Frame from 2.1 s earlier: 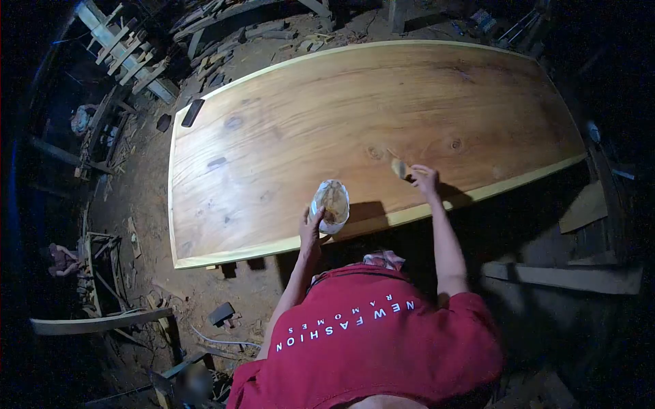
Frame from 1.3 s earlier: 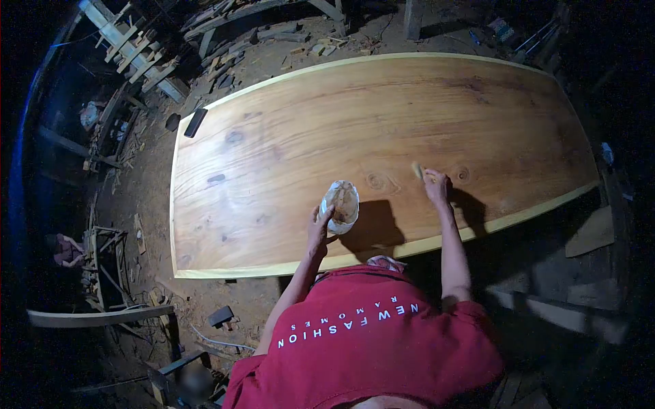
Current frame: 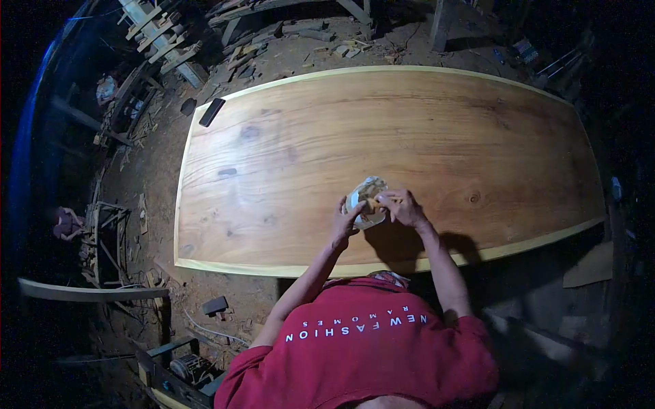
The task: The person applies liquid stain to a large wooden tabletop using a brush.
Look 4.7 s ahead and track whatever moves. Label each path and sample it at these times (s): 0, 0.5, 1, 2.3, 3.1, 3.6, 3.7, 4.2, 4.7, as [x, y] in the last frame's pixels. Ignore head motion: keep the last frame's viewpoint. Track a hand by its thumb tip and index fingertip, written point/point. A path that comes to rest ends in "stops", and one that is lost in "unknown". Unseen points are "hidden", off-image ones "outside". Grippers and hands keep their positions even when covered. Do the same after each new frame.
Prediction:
white plastic stain container: [367, 201] [368, 209] [359, 210] [332, 231] [308, 234] [308, 231] [306, 231] [302, 232] [296, 241]
paintbrush: [380, 198] [381, 207] [425, 171] [384, 170] [390, 176] [374, 194] [394, 192] [371, 211] [377, 217]
left hand: [364, 204]/[346, 199] [363, 213]/[346, 204] [355, 212]/[337, 207] [323, 236]/[315, 231] [295, 239]/[293, 233] [295, 236]/[294, 228] [293, 234]/[292, 228] [288, 235]/[288, 227] [282, 242]/[288, 235]
right hand: [381, 200]/[379, 202] [377, 207]/[380, 207] [440, 175]/[436, 175] [388, 166]/[387, 163] [395, 167]/[395, 167] [379, 193]/[379, 190] [401, 192]/[401, 190] [378, 215]/[378, 211] [374, 228]/[375, 223]

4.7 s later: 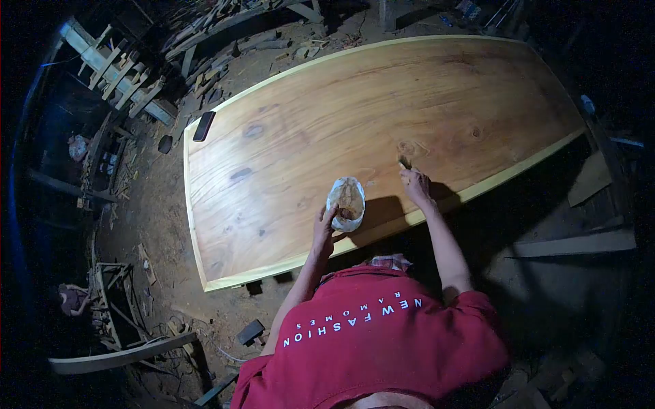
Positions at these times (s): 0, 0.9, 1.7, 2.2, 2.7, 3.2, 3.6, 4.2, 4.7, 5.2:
white plastic stain container: [346, 203] [333, 221] [361, 225] [372, 226] [381, 233] [389, 242] [383, 242] [349, 243] [340, 245] [326, 246]
paintbrush: [406, 166] [436, 189] [457, 202] [450, 207] [393, 243] [398, 247] [418, 223] [407, 224] [397, 221] [424, 190]
left hand: [335, 206]/[333, 204] [319, 224]/[319, 219] [349, 227]/[350, 224] [363, 229]/[358, 222] [381, 241]/[358, 230] [390, 249]/[366, 239] [381, 248]/[360, 240] [342, 252]/[327, 244] [330, 253]/[319, 243] [316, 253]/[307, 246]
right hand: [407, 176]/[406, 172] [443, 188]/[444, 184] [453, 208]/[453, 206] [455, 213]/[454, 207] [394, 250]/[389, 245] [396, 252]/[389, 246] [435, 224]/[431, 218] [420, 223]/[417, 221] [395, 234]/[397, 235] [429, 187]/[428, 185]

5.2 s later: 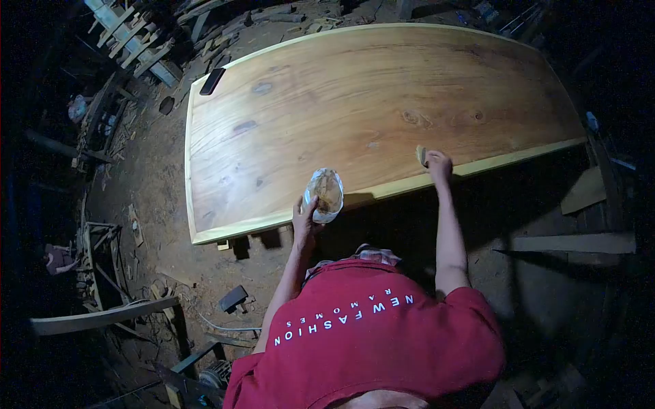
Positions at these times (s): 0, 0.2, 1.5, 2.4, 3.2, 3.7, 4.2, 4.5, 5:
white plastic stain container: [324, 195] [326, 192] [300, 204] [305, 166] [312, 152] [310, 154] [312, 156] [309, 158] [306, 158]
paintbrush: [424, 156] [397, 158] [392, 145] [386, 125] [393, 101] [400, 97] [381, 96] [360, 101] [307, 148]
left hand: [314, 199]/[304, 195] [316, 196]/[305, 193] [286, 208]/[286, 202] [292, 168]/[291, 170] [299, 153]/[297, 156] [299, 155]/[298, 159] [302, 157]/[299, 161] [300, 159]/[298, 164] [296, 160]/[287, 163]
right hand: [430, 154]/[428, 153] [395, 170]/[394, 169] [389, 154]/[391, 152] [392, 124]/[391, 126] [388, 104]/[390, 105] [395, 94]/[394, 94] [387, 91]/[386, 91] [364, 107]/[364, 102] [315, 148]/[312, 148]

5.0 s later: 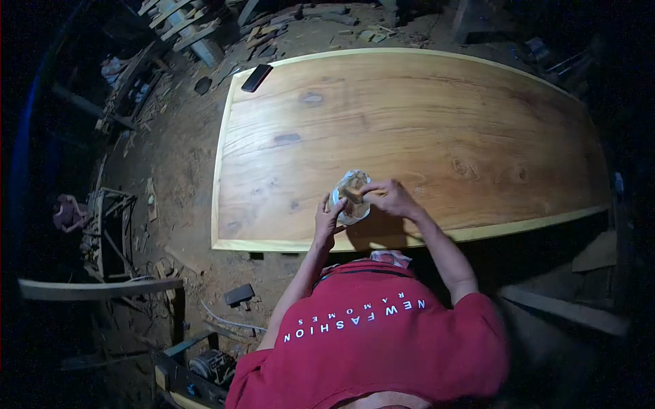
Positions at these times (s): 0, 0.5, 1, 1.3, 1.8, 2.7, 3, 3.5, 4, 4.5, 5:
white plastic stain container: [352, 197] [342, 195] [347, 191] [343, 192] [332, 192] [334, 196] [335, 200] [326, 208] [314, 219] [313, 234] [319, 234]
paintbrush: [358, 193] [345, 193] [351, 195] [371, 169] [389, 147] [425, 170] [392, 180] [406, 193] [434, 208] [429, 229] [387, 241]
left hand: [343, 200]/[330, 196] [335, 199]/[323, 189] [340, 195]/[327, 187] [337, 195]/[323, 189] [323, 194]/[314, 191] [322, 197]/[319, 192] [321, 200]/[319, 196] [312, 207]/[313, 203] [300, 218]/[302, 212] [300, 233]/[303, 226] [306, 232]/[313, 228]
right hand: [367, 197]/[363, 194] [345, 200]/[343, 192] [354, 200]/[350, 195] [391, 168]/[386, 166] [388, 152]/[388, 147] [426, 176]/[426, 173] [394, 191]/[395, 183] [397, 207]/[398, 201] [437, 213]/[439, 208] [435, 233]/[438, 227] [390, 249]/[392, 242]

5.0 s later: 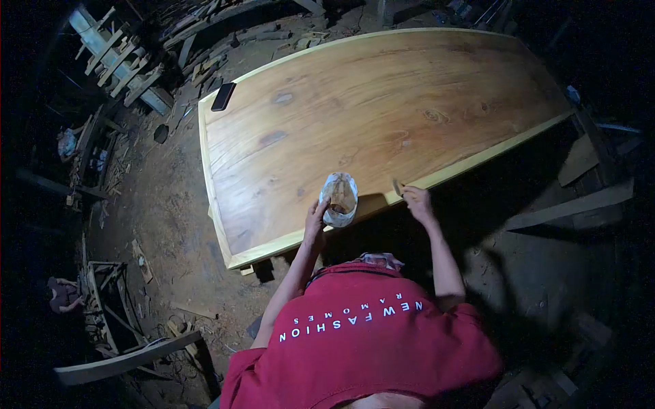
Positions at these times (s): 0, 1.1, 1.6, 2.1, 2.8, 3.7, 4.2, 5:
white plastic stain container: [339, 199] [367, 200] [377, 202] [361, 214] [330, 219] [306, 228] [279, 244] [278, 211]
paintbrush: [399, 189] [420, 185] [387, 210] [406, 182] [399, 177] [356, 184] [327, 166] [329, 154]
left hand: [328, 199]/[330, 198] [358, 202]/[349, 201] [372, 211]/[354, 205] [361, 218]/[340, 218] [318, 223]/[317, 222] [294, 233]/[292, 231] [266, 250]/[264, 246] [264, 218]/[267, 217]
right hand: [405, 194]/[403, 188] [427, 188]/[424, 184] [387, 215]/[381, 209] [413, 187]/[409, 183] [403, 182]/[402, 177] [365, 178]/[362, 176] [331, 171]/[332, 169] [335, 149]/[335, 148]

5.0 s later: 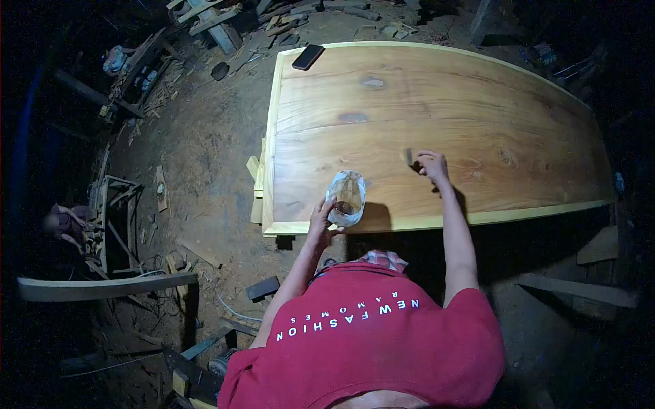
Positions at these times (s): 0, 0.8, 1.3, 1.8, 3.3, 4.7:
white plastic stain container: [347, 198] [344, 179] [357, 167] [347, 172] [332, 179] [301, 187]
paintbrush: [411, 160] [424, 127] [363, 164] [351, 172] [399, 148] [382, 146]
left hand: [333, 201]/[331, 198] [331, 181]/[329, 182] [349, 172]/[336, 166] [339, 178]/[324, 165] [327, 182]/[312, 174] [287, 189]/[289, 189]
right hand: [419, 157]/[418, 155] [425, 129]/[426, 125] [358, 167]/[357, 163] [348, 176]/[346, 173] [400, 152]/[399, 149] [388, 143]/[388, 141]

